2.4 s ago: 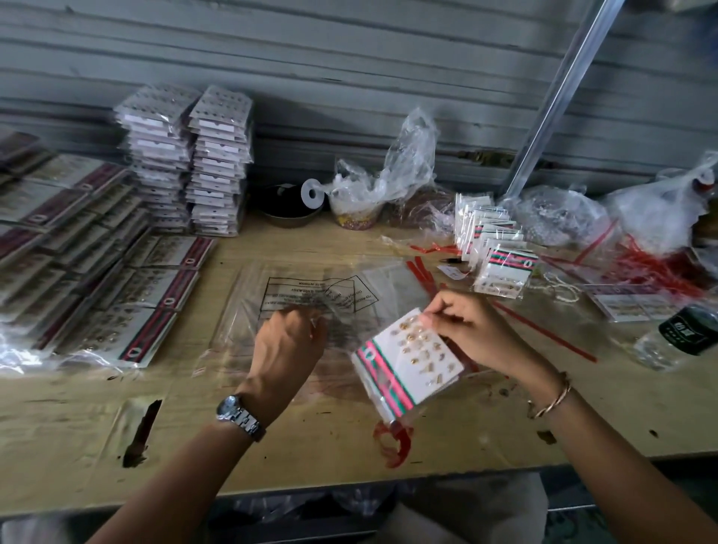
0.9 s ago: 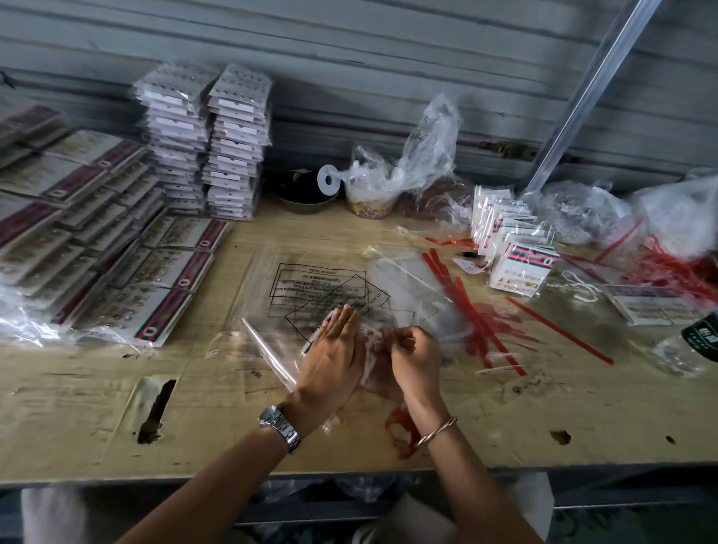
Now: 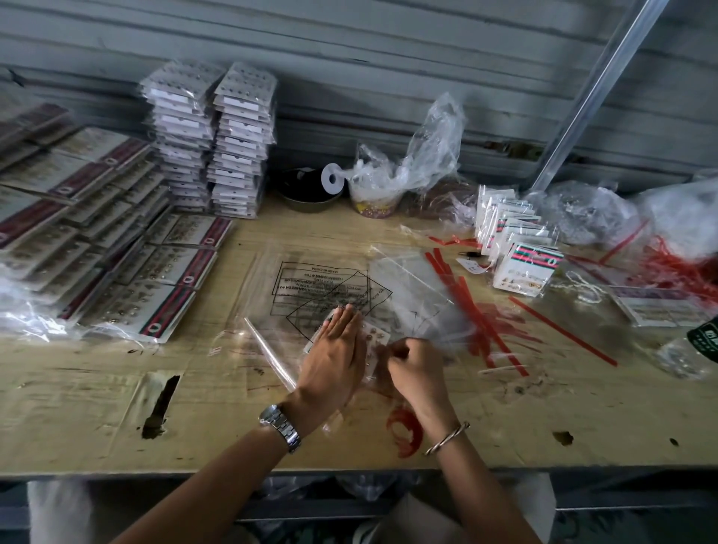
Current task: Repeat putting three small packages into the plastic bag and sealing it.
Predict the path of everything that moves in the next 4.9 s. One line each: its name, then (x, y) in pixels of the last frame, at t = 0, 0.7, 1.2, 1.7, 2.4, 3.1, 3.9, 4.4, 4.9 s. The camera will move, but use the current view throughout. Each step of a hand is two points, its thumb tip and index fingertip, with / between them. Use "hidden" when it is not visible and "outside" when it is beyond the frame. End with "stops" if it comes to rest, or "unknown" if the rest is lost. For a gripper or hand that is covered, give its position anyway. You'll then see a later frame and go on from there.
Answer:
small earring card package with red-green stripe: (349, 341) (339, 321) (334, 313) (315, 305) (320, 313) (319, 317) (312, 322) stops
small earring card package with red-green stripe: (525, 269) (525, 269) (525, 269) (525, 269) (525, 269) (525, 269) (526, 271) (515, 272) (446, 331)
clear plastic bag with black warning print: (331, 342) (324, 331) (325, 318) (352, 304) (359, 319) (364, 319) (364, 321) (364, 322) (358, 329)
left hand: (361, 329)/(359, 306) (347, 307)/(330, 272) (276, 311)/(259, 311) (334, 321)/(343, 338) (333, 328)/(306, 313) (323, 343)/(353, 318) (351, 377)/(344, 326) (356, 378)/(339, 340) (369, 359)/(374, 330)
right hand: (381, 351)/(390, 367) (361, 336)/(366, 339) (365, 325)/(361, 322) (339, 326)/(340, 324) (334, 335)/(328, 347) (368, 346)/(365, 359) (539, 266)/(540, 255) (538, 254)/(545, 256) (476, 301)/(475, 303)

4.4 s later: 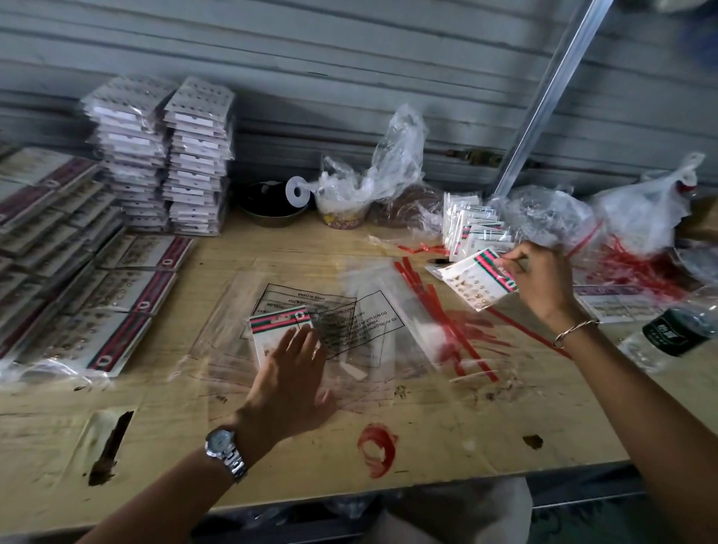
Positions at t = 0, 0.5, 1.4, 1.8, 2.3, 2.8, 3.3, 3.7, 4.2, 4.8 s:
small earring card package with red-green stripe: (283, 338) (283, 338) (283, 338) (283, 338) (283, 338) (283, 338) (283, 338) (283, 338) (264, 347) (261, 345)
small earring card package with red-green stripe: (479, 279) (411, 345) (376, 369) (366, 340) (392, 333) (375, 345) (372, 353) (328, 330) stops
clear plastic bag with black warning print: (332, 339) (326, 346) (326, 345) (326, 344) (323, 338) (320, 336) (323, 335) (324, 335) (318, 336) (317, 340)
left hand: (325, 398)/(308, 359) (338, 377)/(343, 346) (344, 343)/(356, 314) (347, 349)/(361, 318) (346, 345)/(359, 313) (334, 329)/(337, 298) (323, 327)/(332, 294) (341, 345)/(353, 315) (312, 373)/(315, 314) (324, 349)/(336, 316)
right hand: (500, 260)/(507, 261) (440, 312)/(439, 314) (410, 369)/(409, 376) (385, 358)/(387, 357) (414, 356)/(417, 350) (394, 381)/(387, 371) (400, 415)/(390, 393) (342, 380)/(339, 355) (356, 358)/(357, 350) (333, 361)/(353, 337)

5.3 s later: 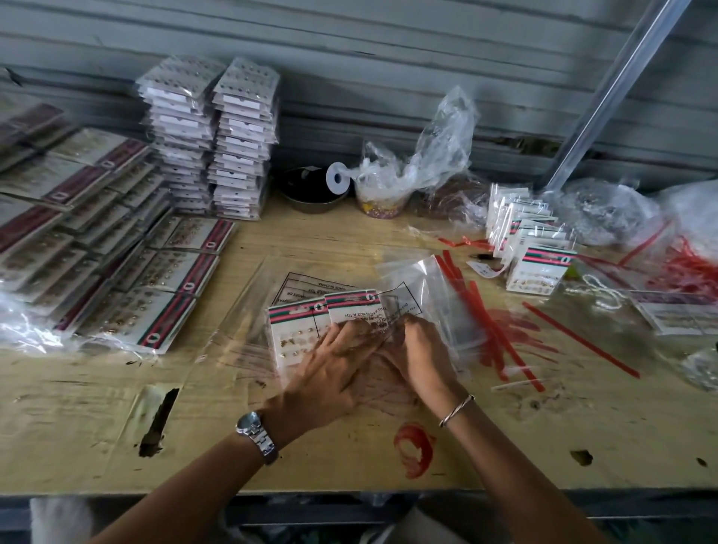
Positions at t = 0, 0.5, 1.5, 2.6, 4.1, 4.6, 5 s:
small earring card package with red-green stripe: (538, 270) (538, 270) (538, 270) (541, 269) (450, 341) (435, 317) (433, 315)
clear plastic bag with black warning print: (352, 333) (354, 337) (351, 343) (354, 341) (364, 344) stops
left hand: (370, 362)/(385, 334) (337, 411)/(365, 369) (357, 394)/(372, 361) (378, 378)/(393, 343) (401, 344)/(418, 308) (413, 344)/(436, 317) (413, 344)/(435, 316)
right hand: (400, 330)/(398, 324) (387, 348)/(391, 337) (411, 357)/(412, 361) (549, 278)/(554, 273) (476, 370)/(479, 370) (445, 344)/(452, 341) (442, 342)/(449, 339)

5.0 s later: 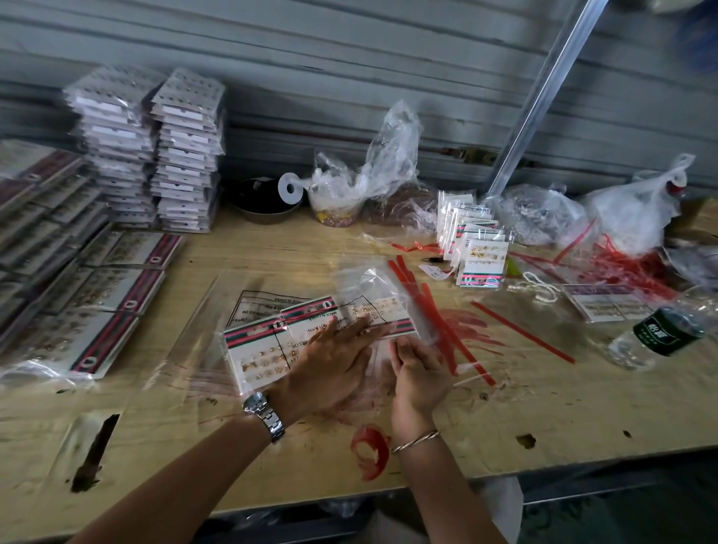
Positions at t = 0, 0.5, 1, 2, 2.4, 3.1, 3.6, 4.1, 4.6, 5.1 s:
small earring card package with red-green stripe: (258, 352) (258, 352) (258, 352) (258, 352) (275, 356) stops
small earring card package with red-green stripe: (315, 328) (315, 328) (315, 328) (315, 328) (330, 333) stops
small earring card package with red-green stripe: (384, 317) (390, 320) (371, 305) (378, 310) (380, 332) (410, 370) (406, 340) (409, 323) (394, 313) (382, 304)
clear plastic bag with black warning print: (319, 349) (321, 349) (317, 349) (321, 344) (331, 344) (337, 353) (340, 347) stops
left hand: (366, 347)/(386, 319) (384, 342)/(399, 314) (383, 341)/(398, 314) (365, 336)/(377, 302) (365, 315)/(375, 285) (379, 324)/(391, 297) (395, 356)/(406, 329) (390, 355)/(404, 328) (389, 352)/(402, 324) (383, 358)/(382, 321)
right hand: (395, 344)/(402, 340) (402, 348)/(406, 338) (391, 336)/(389, 318) (392, 325)/(393, 331) (396, 350)/(405, 343) (413, 398)/(415, 397) (415, 370)/(409, 366) (414, 354)/(411, 347) (415, 352)/(410, 348) (424, 340)/(407, 344)

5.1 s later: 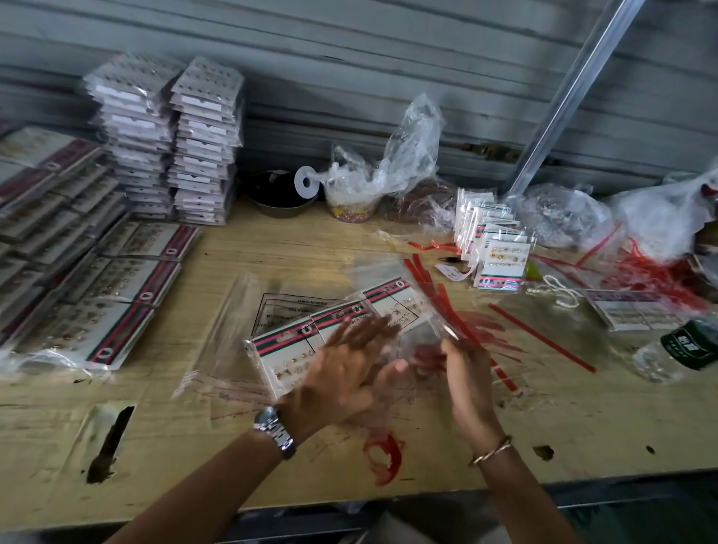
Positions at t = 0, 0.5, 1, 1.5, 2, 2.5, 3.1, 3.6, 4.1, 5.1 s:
small earring card package with red-green stripe: (291, 354) (292, 357) (286, 334) (257, 329) stops
small earring card package with red-green stripe: (347, 329) (352, 333) (348, 329) (319, 326) stops
small earring card package with red-green stripe: (399, 305) (400, 307) (401, 313) (381, 316) stops
clear plastic bag with black warning print: (355, 343) (353, 350) (348, 347) (322, 348) (321, 347) (320, 347) (320, 342) (315, 348) stops
left hand: (399, 362)/(398, 322) (278, 381)/(255, 417) (252, 356)/(251, 362) (222, 354)/(214, 362) (222, 355)/(216, 367) (240, 376)/(216, 409) (226, 385)/(222, 403) (219, 384)/(221, 407) (222, 384)/(226, 406) (217, 380)/(207, 408)
right hand: (440, 343)/(423, 347) (444, 320)/(456, 319) (458, 330)/(453, 328) (288, 369)/(281, 338) (296, 364)/(300, 331) (307, 373)/(304, 322) (314, 352)/(319, 325) (214, 409)/(226, 390) (216, 407)/(225, 400) (235, 403)/(227, 394)

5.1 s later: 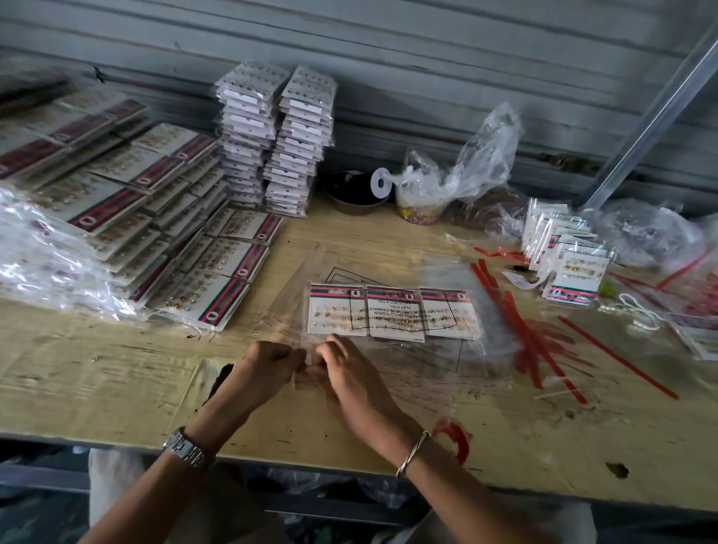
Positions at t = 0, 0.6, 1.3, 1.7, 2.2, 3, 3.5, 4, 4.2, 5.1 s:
left hand: (299, 353)/(289, 376) (308, 361)/(300, 383) (302, 354)/(295, 376) (307, 353)/(307, 372) (310, 361)/(305, 385) (313, 359)/(311, 385) (309, 360)/(308, 387) (309, 357)/(297, 386) (306, 356)/(301, 383) (281, 350)/(285, 365)
right hand: (319, 373)/(315, 364) (315, 374)/(315, 372) (325, 376)/(314, 363) (311, 368)/(314, 366) (310, 385)/(317, 370) (328, 380)/(328, 378) (323, 379)/(326, 368) (315, 375)/(319, 371) (329, 382)/(324, 373) (551, 387)/(548, 383)

